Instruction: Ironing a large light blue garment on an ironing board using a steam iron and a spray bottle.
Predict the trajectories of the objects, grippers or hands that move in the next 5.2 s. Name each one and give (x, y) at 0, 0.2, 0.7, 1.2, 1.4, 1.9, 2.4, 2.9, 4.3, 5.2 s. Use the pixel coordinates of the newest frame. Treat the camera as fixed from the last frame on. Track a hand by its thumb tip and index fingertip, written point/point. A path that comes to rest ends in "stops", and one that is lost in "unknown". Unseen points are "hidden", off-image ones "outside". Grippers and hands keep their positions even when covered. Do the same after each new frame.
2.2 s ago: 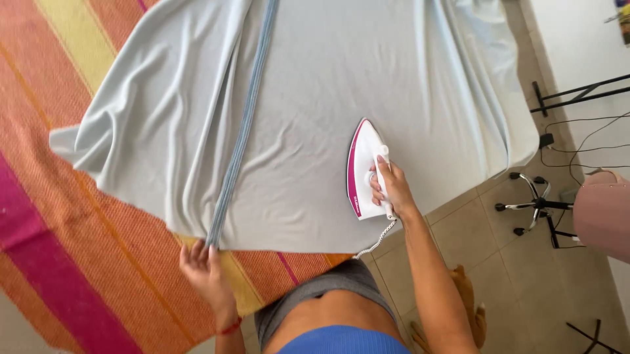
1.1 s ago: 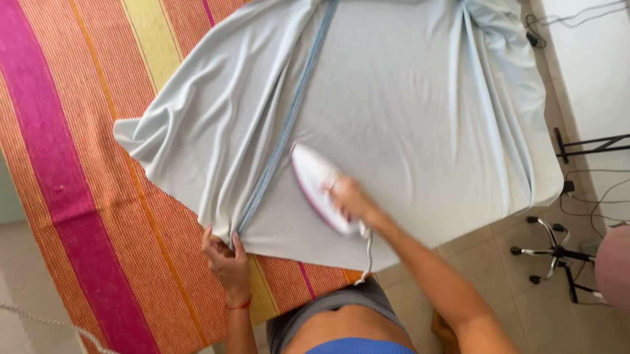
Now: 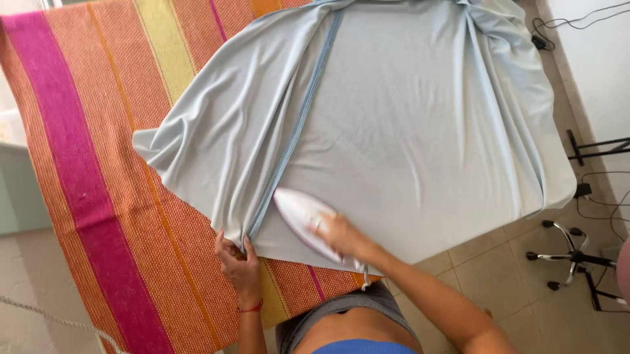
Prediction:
white and pink steam iron: (311, 224) (315, 226) (318, 228) (381, 204) (318, 191) (293, 182) (282, 214) (290, 191) (295, 214) (309, 209)
large light blue garment: (364, 128) (363, 129) (362, 131) (358, 132) (362, 133) (354, 132) (354, 131) (353, 138) (356, 139) (360, 141)
left hand: (245, 239)/(222, 231) (245, 238)/(222, 232) (245, 240)/(221, 233) (246, 240)/(217, 230) (240, 243)/(214, 225) (238, 246)/(218, 228) (239, 246)/(219, 228) (237, 247)/(217, 230) (248, 191)/(265, 178) (250, 189)/(265, 179)
right hand: (306, 229)/(318, 234) (310, 226)/(320, 231) (314, 231)/(321, 233) (387, 190)/(383, 196) (319, 177)/(322, 189) (292, 172)/(295, 181) (282, 195)/(282, 204) (289, 176)/(288, 184) (293, 195)/(293, 203) (307, 192)/(306, 200)

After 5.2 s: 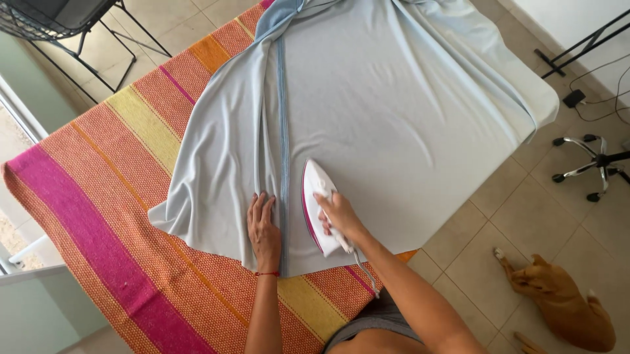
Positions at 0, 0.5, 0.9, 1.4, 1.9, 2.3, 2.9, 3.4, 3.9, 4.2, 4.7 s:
white and pink steam iron: (323, 207) (327, 200) (331, 190) (341, 207) (346, 190) (354, 193) (366, 191) (373, 195) (387, 192) (400, 195) (414, 165)
right hand: (315, 193)/(318, 201) (320, 185)/(323, 192) (324, 178)/(325, 186) (333, 191)/(336, 199) (342, 179)/(344, 187) (349, 180)/(351, 187) (363, 177)/(363, 186) (373, 185)/(372, 190) (385, 179)/(384, 188) (396, 180)/(396, 188) (412, 155)/(413, 165)

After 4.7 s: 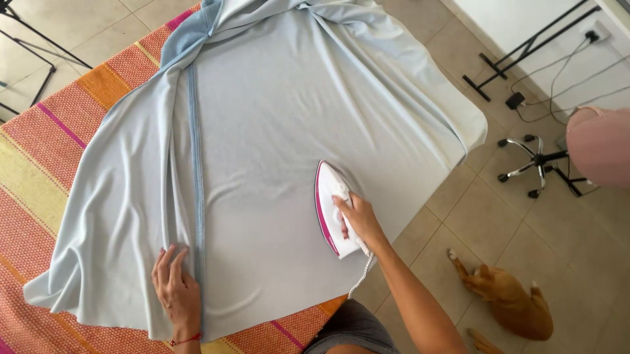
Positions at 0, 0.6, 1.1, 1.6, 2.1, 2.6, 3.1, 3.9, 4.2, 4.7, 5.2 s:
white and pink steam iron: (338, 209) (303, 217) (278, 191) (269, 176) (256, 174) (229, 206) (226, 210) (315, 177) (238, 207) (224, 172) (219, 181)
large light blue garment: (259, 162) (260, 163) (258, 160) (264, 165) (294, 159) (294, 160) (292, 161) (285, 168) (288, 167) stops
left hand: (177, 267)/(185, 247) (203, 202)/(186, 190) (139, 207)/(116, 196) (125, 179)/(89, 189) (205, 189)/(177, 191) (181, 195)/(170, 191) (183, 198)/(166, 189) (179, 199)/(168, 197) stops
right hand: (334, 200)/(337, 209) (299, 201)/(306, 212) (270, 181)/(280, 191) (260, 166)/(267, 175) (246, 166)/(253, 175) (215, 195)/(226, 200) (214, 200)/(224, 204) (311, 162)/(314, 170) (233, 200)/(242, 203) (212, 162)/(221, 169) (204, 164)/(216, 174)

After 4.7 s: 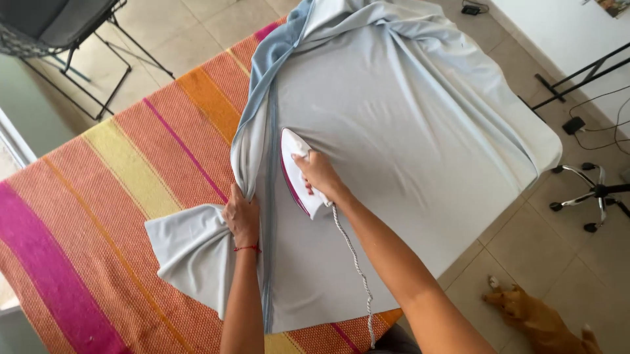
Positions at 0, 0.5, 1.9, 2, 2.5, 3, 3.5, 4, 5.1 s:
white and pink steam iron: (303, 174) (298, 182) (338, 149) (367, 144) (337, 157) (308, 173) (329, 163) (368, 158) (419, 197)
large light blue garment: (356, 175) (359, 173) (355, 178) (353, 179) (348, 182) (350, 182) (352, 187) (355, 183) (347, 180)
right hand: (295, 164)/(300, 171) (287, 165)/(293, 176) (335, 134)/(337, 144) (361, 125)/(361, 136) (334, 140)/(337, 152) (303, 155)/(308, 167) (323, 144)/(327, 159) (362, 141)/(361, 153) (416, 185)/(415, 191)

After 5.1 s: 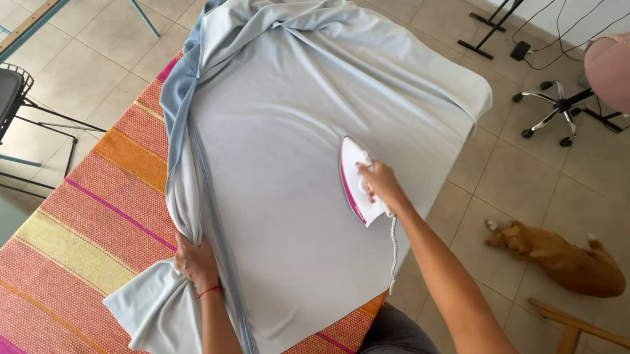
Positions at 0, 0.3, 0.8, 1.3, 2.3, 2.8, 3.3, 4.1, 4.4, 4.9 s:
white and pink steam iron: (362, 182) (362, 190) (359, 193) (360, 200) (235, 161) (230, 165) (233, 185) (257, 146) (266, 139) (252, 136)
large light blue garment: (293, 187) (293, 185) (291, 191) (293, 185) (307, 169) (302, 170) (299, 175) (295, 171) stops
left hand: (199, 235)/(190, 241) (200, 236)/(191, 242) (200, 237)/(186, 234) (198, 233)/(190, 240) (206, 166)/(163, 166) (195, 161)/(178, 161) stops
right hand: (354, 172)/(358, 178) (356, 179)/(360, 188) (354, 179)/(360, 187) (357, 190)/(360, 195) (219, 149)/(229, 157) (215, 153)/(226, 162) (217, 167)/(230, 177) (245, 131)/(255, 140) (253, 121)/(264, 132) (238, 117)/(247, 128)

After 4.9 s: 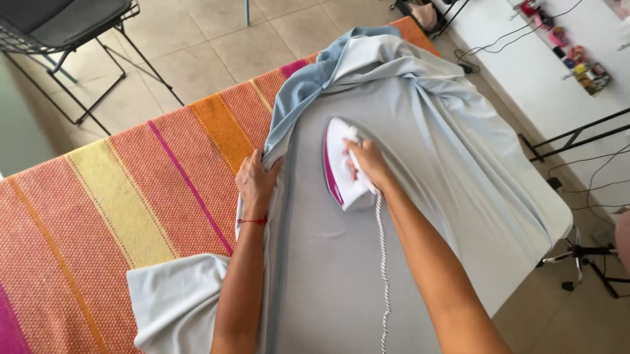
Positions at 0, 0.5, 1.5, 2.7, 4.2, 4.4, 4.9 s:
white and pink steam iron: (345, 163) (324, 156) (358, 147) (384, 193) (380, 132) (404, 139) (385, 132)
right hand: (343, 140)/(343, 153) (320, 130)/(322, 142) (354, 128)/(354, 143) (386, 177)/(387, 187) (379, 107)/(377, 120) (402, 107)/(400, 121) (383, 108)/(381, 122)

